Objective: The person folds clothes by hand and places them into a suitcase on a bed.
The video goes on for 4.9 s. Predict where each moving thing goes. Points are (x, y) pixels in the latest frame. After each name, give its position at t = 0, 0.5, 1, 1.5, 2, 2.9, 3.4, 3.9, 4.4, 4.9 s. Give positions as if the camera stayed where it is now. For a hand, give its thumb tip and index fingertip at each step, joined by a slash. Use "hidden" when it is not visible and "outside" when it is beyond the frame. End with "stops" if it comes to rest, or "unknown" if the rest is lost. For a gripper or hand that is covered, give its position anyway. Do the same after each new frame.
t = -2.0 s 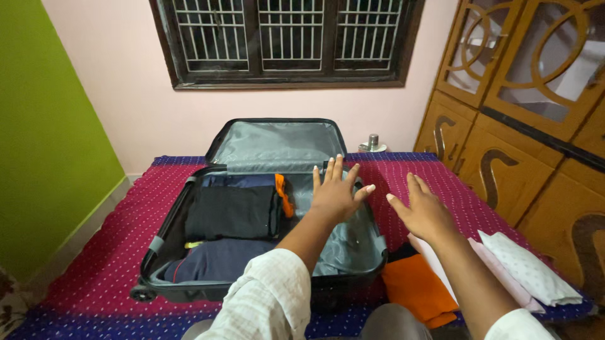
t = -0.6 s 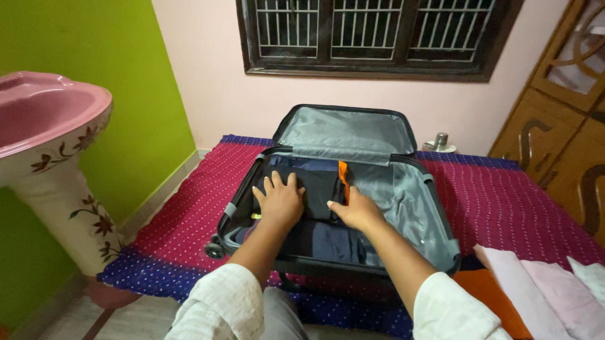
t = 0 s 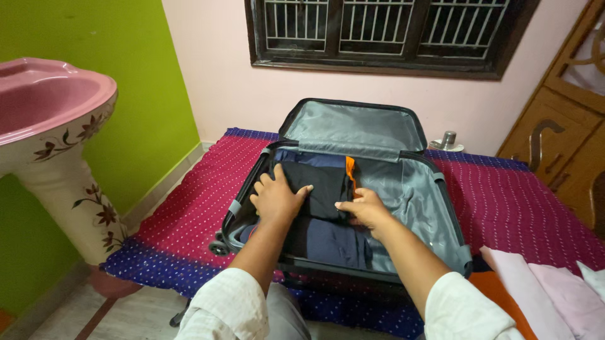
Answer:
folded black garment: (314, 191) (325, 195) (326, 198) (337, 199) (357, 191) (400, 200) (394, 168) (379, 165) (374, 151) (386, 146)
left hand: (310, 189)/(275, 166) (290, 169)/(280, 169) (297, 170)/(275, 188) (315, 178)/(286, 176) (332, 168)/(318, 159) (361, 164)/(345, 166) (321, 151)/(374, 176) (347, 141)/(356, 154) (354, 138)/(350, 141) (362, 127)/(353, 134)
right hand: (338, 205)/(358, 190) (352, 188)/(353, 192) (349, 197)/(348, 201) (356, 195)/(350, 198) (382, 184)/(370, 189) (418, 173)/(407, 177) (420, 163)/(403, 165) (404, 161)/(388, 169) (399, 150)/(386, 163) (409, 152)/(400, 165)

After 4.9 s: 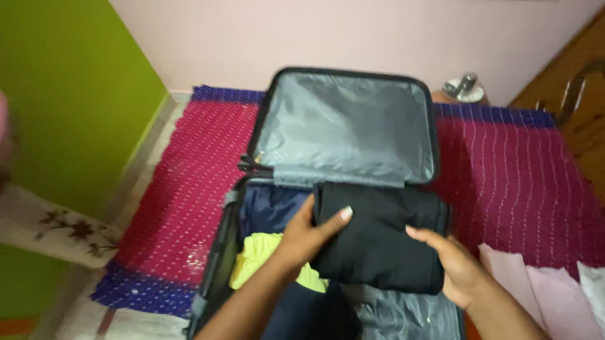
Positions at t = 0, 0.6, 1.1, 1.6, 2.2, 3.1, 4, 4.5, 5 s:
folded black garment: (380, 236) (380, 235) (355, 237) (355, 278) (468, 316) outside (545, 280) (500, 260) (470, 264)
left hand: (348, 212)/(336, 192) (337, 215)/(301, 184) (294, 217)/(291, 207) (291, 277)/(292, 230) (444, 307)/(428, 241) outside (569, 242)/(562, 221) (521, 245)/(513, 220) (475, 249)/(491, 214)
right hand: (411, 229)/(398, 226) (435, 229)/(412, 225) (440, 245)/(408, 223) (454, 290)/(427, 260) outside/(549, 316) outside outside/(574, 300) (541, 285)/(521, 278) (504, 285)/(485, 284)

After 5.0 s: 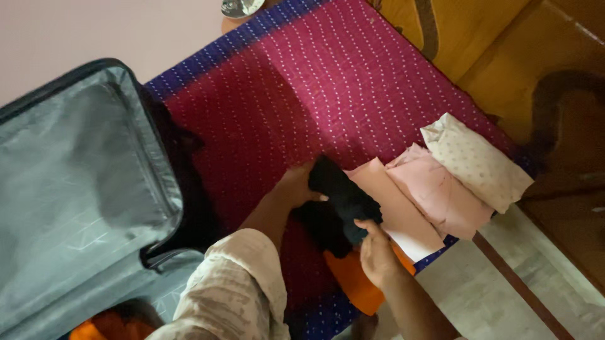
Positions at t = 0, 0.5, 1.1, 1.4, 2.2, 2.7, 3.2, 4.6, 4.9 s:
left hand: (323, 201)/(316, 152) (319, 201)/(316, 172) (327, 196)/(323, 165) (334, 197)/(324, 166) (341, 203)/(329, 171) (358, 214)/(341, 171) (344, 236)/(321, 173) outside outside
right hand: (362, 224)/(359, 219) (349, 220)/(344, 217) (330, 241)/(342, 204) (329, 244)/(340, 208) (359, 250)/(367, 214) (381, 256)/(420, 218) (389, 277)/(440, 222) outside outside

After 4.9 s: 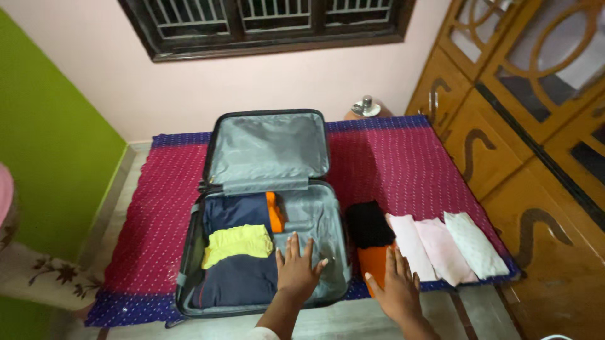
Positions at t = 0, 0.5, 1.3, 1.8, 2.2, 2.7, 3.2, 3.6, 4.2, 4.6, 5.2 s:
folded slate-blue garment: (238, 282) (238, 282) (238, 282) (242, 283) (243, 284) (246, 282) (247, 282) (249, 279) (252, 263) (253, 252) (260, 241)
left hand: (325, 261)/(309, 238) (279, 260)/(263, 240) (230, 267)/(207, 250) (230, 270)/(205, 273) (227, 270)/(214, 276) (231, 265)/(204, 277) (225, 262)/(207, 282) (224, 255)/(205, 278) (217, 251)/(225, 258) (216, 241)/(229, 251) (227, 229)/(232, 236)
right hand: (369, 275)/(393, 249) (323, 258)/(345, 229) (268, 274)/(287, 244) (262, 281)/(283, 268) (266, 278)/(289, 274) (267, 276)/(282, 278) (268, 277)/(274, 280) (274, 268)/(278, 275) (284, 265)/(298, 256) (303, 274)/(286, 252) (298, 261)/(294, 245)

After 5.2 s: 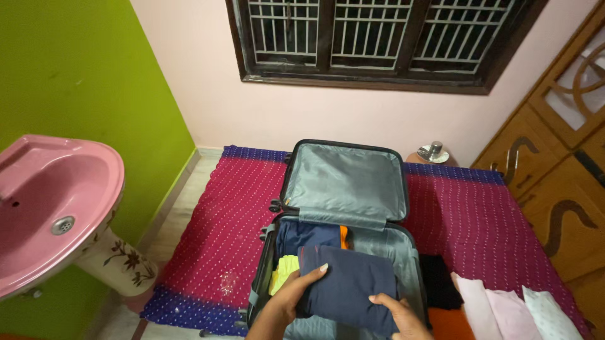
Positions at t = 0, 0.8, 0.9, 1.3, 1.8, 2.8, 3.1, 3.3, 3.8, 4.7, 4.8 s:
folded slate-blue garment: (347, 287) (354, 283) (355, 283) (352, 288) (353, 291) (459, 296) (510, 305) (535, 306) (558, 279) (531, 250) (526, 251)
left hand: (322, 268)/(317, 274) (331, 262)/(329, 262) (332, 261)/(330, 259) (330, 263)/(330, 261) (333, 264)/(336, 265) (422, 271)/(409, 256) (460, 274)/(439, 256) (481, 275)/(460, 259) (507, 257)/(488, 244) (495, 243)/(485, 232) (494, 244)/(483, 233)
right hand: (377, 318)/(373, 298) (382, 327)/(381, 294) (390, 300)/(380, 299) (383, 338)/(379, 307) (390, 318)/(387, 314) (476, 315)/(476, 300) (522, 321)/(514, 303) (543, 323)/(536, 306) (563, 305)/(559, 292) (532, 280)/(530, 275) (530, 280)/(531, 281)

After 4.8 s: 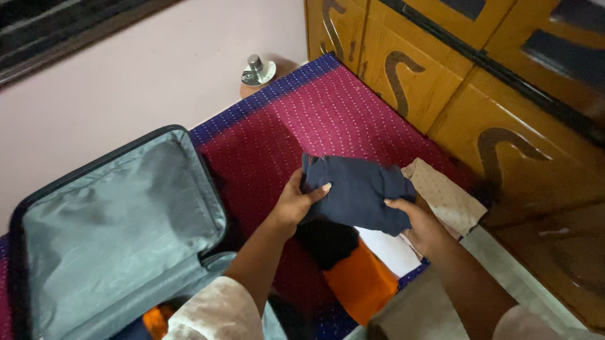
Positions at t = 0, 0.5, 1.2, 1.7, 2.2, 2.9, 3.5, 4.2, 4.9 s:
folded slate-blue garment: (357, 194) (389, 158) (405, 142) (406, 144) (408, 143) (410, 151) stops
left hand: (329, 186)/(316, 169) (349, 172)/(343, 155) (369, 151)/(363, 128) (373, 153)/(374, 135) (384, 159)/(384, 141) (385, 166)/(385, 148) (397, 166)/(389, 146) (401, 183)/(385, 158) (374, 199)/(341, 172)
right hand: (388, 200)/(391, 188) (403, 195)/(400, 183) (401, 178)/(415, 155) (390, 185)/(395, 162) (387, 183)/(391, 163) (387, 184)/(393, 165) (412, 182)/(425, 156) (447, 189)/(472, 151) (463, 218)/(493, 164)

